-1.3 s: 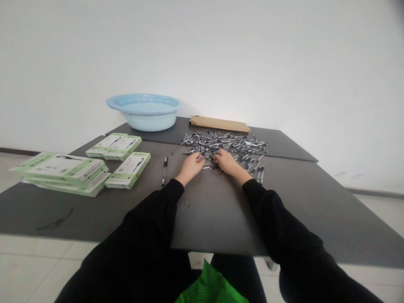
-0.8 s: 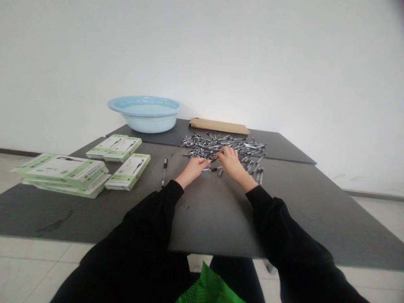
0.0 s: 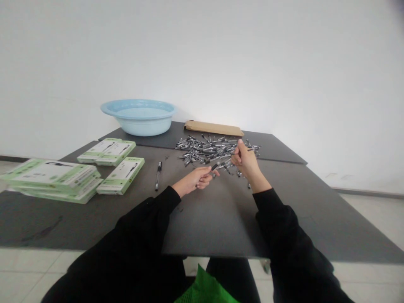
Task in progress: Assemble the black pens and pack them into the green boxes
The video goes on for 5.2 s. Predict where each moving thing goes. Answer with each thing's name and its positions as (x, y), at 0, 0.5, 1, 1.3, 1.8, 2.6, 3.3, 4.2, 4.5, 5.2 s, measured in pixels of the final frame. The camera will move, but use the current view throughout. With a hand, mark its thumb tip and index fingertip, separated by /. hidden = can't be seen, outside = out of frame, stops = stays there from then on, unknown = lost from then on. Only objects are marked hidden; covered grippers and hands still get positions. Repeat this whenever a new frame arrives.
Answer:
black gel pen: (210, 170) (212, 172) (212, 173) (211, 172) (198, 164) (194, 162) (185, 150) (157, 142) (159, 142) (164, 143)
thin pen refill: (226, 157) (228, 161) (227, 162) (221, 163) hidden hidden hidden hidden hidden hidden
left hand: (213, 168)/(217, 177) (213, 171)/(215, 179) (213, 172)/(215, 180) (212, 170)/(214, 179) (201, 159)/(205, 164) (197, 157)/(202, 162) (185, 148)/(190, 152) (160, 139)/(163, 141) (162, 139)/(165, 141) (166, 141)/(168, 143)
right hand: (240, 139)/(236, 154) (236, 141)/(237, 157) (233, 143)/(235, 159) (221, 150)/(221, 162) (227, 167)/(221, 169) (232, 171)/(226, 170) (238, 163)/(232, 155) (221, 172)/(220, 176) (221, 170)/(220, 174) (212, 171)/(207, 171)

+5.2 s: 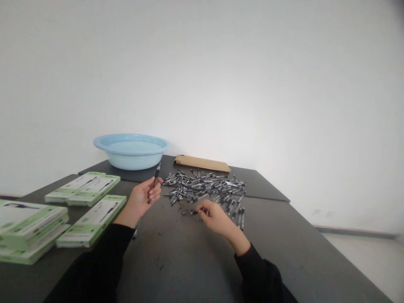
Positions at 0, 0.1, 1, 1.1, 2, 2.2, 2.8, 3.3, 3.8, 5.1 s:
black gel pen: (155, 182) (155, 181) (136, 180) (135, 180) (140, 182) (148, 184) (186, 213) (192, 221) (193, 224) (190, 230)
small black pen clip: hidden hidden hidden hidden hidden (180, 181) (208, 216) (207, 216) (207, 217) hidden
left hand: (157, 180)/(160, 182) (157, 180)/(160, 182) (137, 178)/(142, 181) (137, 178)/(141, 181) (141, 179)/(147, 183) (150, 182)/(154, 188) (189, 213)/(188, 224) (193, 221)/(192, 233) (195, 224)/(193, 236) (198, 221)/(197, 238)
right hand: (202, 212)/(196, 213) (203, 214)/(197, 215) (179, 181)/(174, 182) (178, 182)/(174, 183) (177, 183)/(174, 183) (181, 183)/(178, 183) (208, 210)/(208, 210) (210, 216)/(207, 215) (207, 220)/(210, 218) (204, 220)/(205, 219)

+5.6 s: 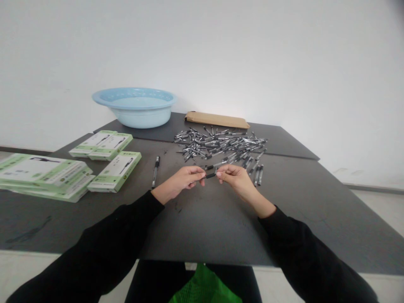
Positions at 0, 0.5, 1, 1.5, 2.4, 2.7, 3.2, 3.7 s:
black gel pen: (203, 178) (205, 178) (203, 180) (205, 175) (198, 169) (201, 166) (203, 170) (203, 170)
left hand: (208, 175)/(206, 177) (209, 177)/(206, 181) (209, 171)/(208, 184) (207, 174)/(203, 182) (200, 168)/(199, 174) (201, 168)/(200, 174) (203, 170)/(201, 177) (203, 171)/(199, 179)
right hand: (216, 175)/(217, 173) (216, 174)/(218, 173) (216, 175)/(216, 173) (216, 171)/(218, 169) (215, 166)/(216, 168) (227, 152)/(225, 146) (223, 156)/(221, 156) (215, 162)/(215, 162)

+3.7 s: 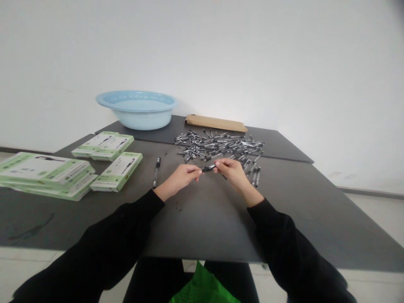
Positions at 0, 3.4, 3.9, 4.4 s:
black gel pen: (203, 170) (172, 172) stops
green and white pen box: (95, 144) (97, 123) (119, 115) (208, 175)
left hand: (203, 172)/(199, 180) (102, 132)/(94, 127) (121, 127)/(124, 112) (201, 187)/(214, 166)
right hand: (215, 164)/(214, 163) (175, 168)/(174, 169) (198, 169)/(198, 172) (221, 165)/(218, 164)

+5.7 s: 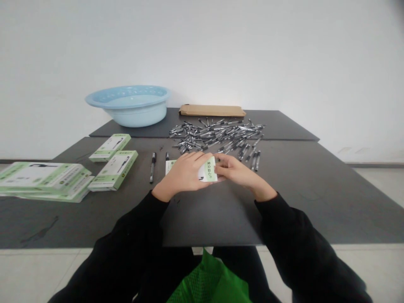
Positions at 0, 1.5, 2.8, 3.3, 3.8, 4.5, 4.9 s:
green and white pen box: (193, 170) (205, 170) (208, 173) (203, 175) (201, 175) (199, 191) (201, 190)
black gel pen: hidden hidden hidden hidden (220, 179) (259, 172) (218, 172)
left hand: (215, 182)/(214, 159) (220, 187)/(207, 153) (219, 188)/(217, 154) (216, 186)/(221, 158) (214, 186)/(218, 160) (219, 205)/(219, 181) (210, 159)/(219, 166)
right hand: (212, 171)/(206, 161) (221, 171)/(213, 175) (227, 184)/(217, 186) (221, 185)/(223, 197) (225, 186)/(221, 191) (285, 159)/(285, 164) (239, 155)/(237, 157)

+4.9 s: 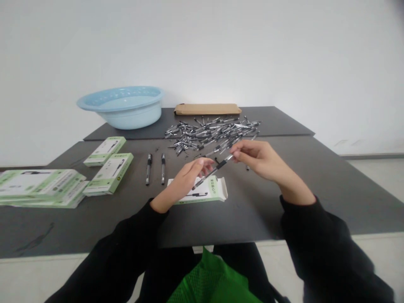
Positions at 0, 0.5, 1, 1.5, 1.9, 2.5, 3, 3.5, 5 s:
black gel pen: (213, 172) (198, 172) (199, 175) (198, 177) (198, 177) (201, 175) (205, 167) (208, 164) (220, 165)
small black pen clip: (217, 161) (217, 161) (217, 161) (223, 155) (217, 160) (213, 157) (210, 160) (210, 160) hidden
left hand: (205, 159)/(215, 166) (206, 158)/(210, 166) (210, 164)/(209, 169) (209, 163)/(213, 165) (210, 165)/(212, 167) (210, 165)/(211, 169) (209, 163)/(212, 169) (211, 164)/(212, 174) (218, 189)/(212, 156)
right hand: (233, 155)/(231, 156) (220, 153)/(215, 150) (217, 161)/(215, 163) (224, 148)/(218, 148) (216, 154)/(213, 154) (214, 156)/(214, 151) (216, 156)/(214, 150) (214, 156)/(215, 153) (236, 155)/(234, 154)

